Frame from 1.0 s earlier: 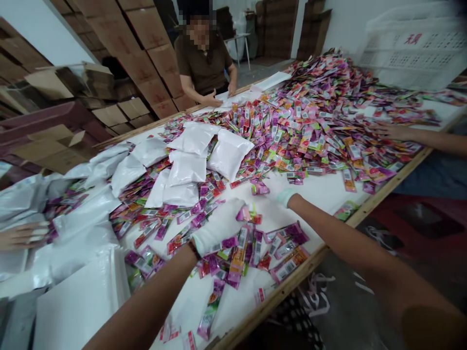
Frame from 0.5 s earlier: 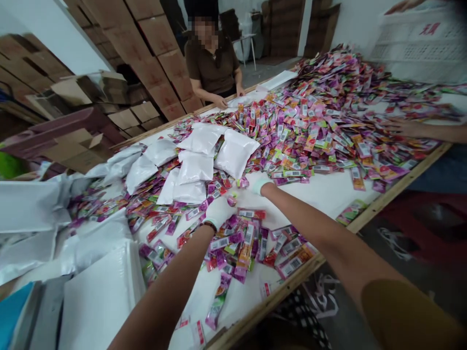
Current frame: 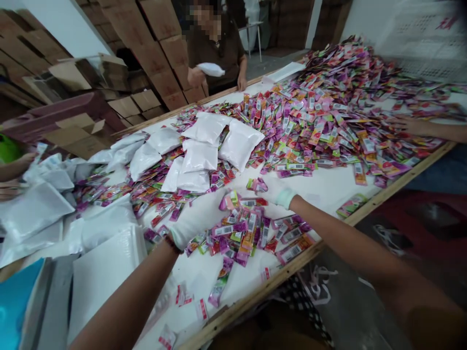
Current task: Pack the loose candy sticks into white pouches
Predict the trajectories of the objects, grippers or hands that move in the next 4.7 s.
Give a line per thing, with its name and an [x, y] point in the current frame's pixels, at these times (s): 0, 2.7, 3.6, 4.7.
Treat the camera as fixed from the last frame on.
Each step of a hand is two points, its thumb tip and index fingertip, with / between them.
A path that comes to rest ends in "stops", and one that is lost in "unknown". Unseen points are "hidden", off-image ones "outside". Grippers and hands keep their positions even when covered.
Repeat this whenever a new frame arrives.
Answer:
bunch of colorful candy sticks: [233, 203] [205, 268] [225, 250] [227, 238]
white bubble pouch: [104, 277] [104, 277] hidden [176, 234]
left hand: [229, 210]/[229, 197] [155, 279]/[162, 260] unknown
right hand: [255, 192]/[259, 189] [196, 269]/[200, 269] [235, 257]/[230, 232] [224, 249]/[224, 241]

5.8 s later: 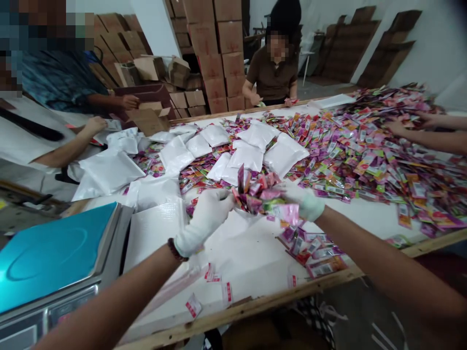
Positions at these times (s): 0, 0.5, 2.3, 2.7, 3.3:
bunch of colorful candy sticks: [255, 205] [249, 180] hidden hidden hidden
white bubble pouch: [232, 222] [248, 201] [240, 229] [239, 223] [238, 213]
left hand: [236, 197]/[233, 208] [226, 181]/[216, 189] [243, 230]/[245, 213] [252, 229]/[256, 218] [261, 233]/[268, 224]

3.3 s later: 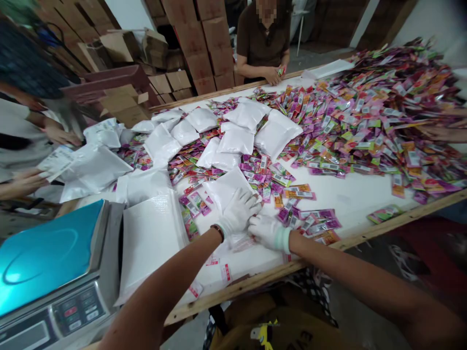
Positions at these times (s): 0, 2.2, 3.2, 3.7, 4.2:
white bubble pouch: [232, 199] [138, 149] stops
bunch of colorful candy sticks: hidden hidden hidden [266, 180] [254, 186]
left hand: [254, 216]/[261, 207] [265, 189]/[259, 175] [255, 222]/[250, 203] [268, 187]/[267, 186] [245, 190]/[247, 183]
right hand: [252, 237]/[251, 236] [302, 164]/[310, 153] [297, 216]/[295, 197] [274, 174]/[275, 168] [298, 175]/[299, 168]

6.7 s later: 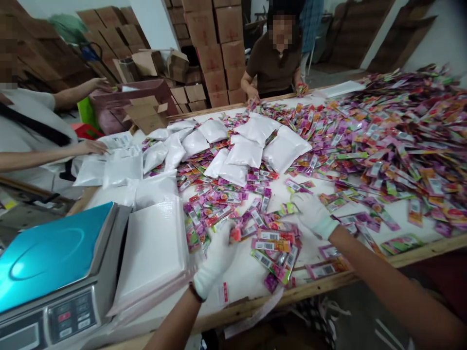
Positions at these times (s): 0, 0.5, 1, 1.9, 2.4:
bunch of colorful candy sticks: [232, 231] [229, 218] [241, 221] [260, 216] [278, 216]
left hand: [234, 232]/[235, 226] [225, 218]/[224, 213] [239, 228]/[233, 224] [250, 227]/[250, 215] [276, 223]/[274, 219]
right hand: [286, 213]/[290, 207] [276, 234]/[278, 231] [258, 224]/[260, 219] [294, 222]/[292, 213] [302, 228]/[295, 221]

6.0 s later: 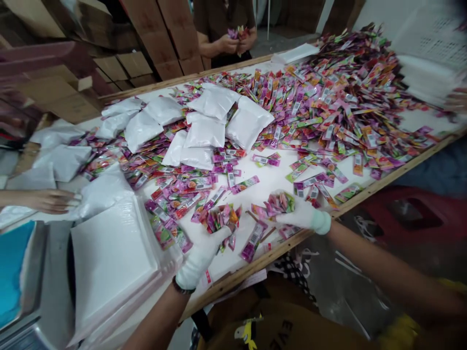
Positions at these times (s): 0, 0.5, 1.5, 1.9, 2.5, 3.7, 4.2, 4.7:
bunch of colorful candy sticks: [225, 220] [226, 213] [238, 222] [227, 228] [229, 216] hidden [225, 164] [213, 151]
white bubble pouch: [111, 258] [111, 258] [189, 218] [181, 222] [181, 228] [168, 227] [192, 216] [207, 180]
right hand: [272, 219]/[266, 207] [220, 230]/[221, 208] [239, 238]/[236, 223] [237, 233]/[227, 222] [224, 221]/[226, 216] unknown

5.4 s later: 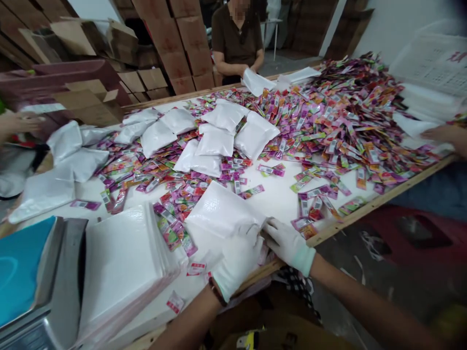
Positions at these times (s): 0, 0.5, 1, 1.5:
white bubble pouch: [223, 216] [230, 215] [232, 212] [226, 207]
left hand: [256, 236]/[259, 231] [238, 222]/[241, 218] [240, 207]/[237, 192] [251, 222]/[255, 210]

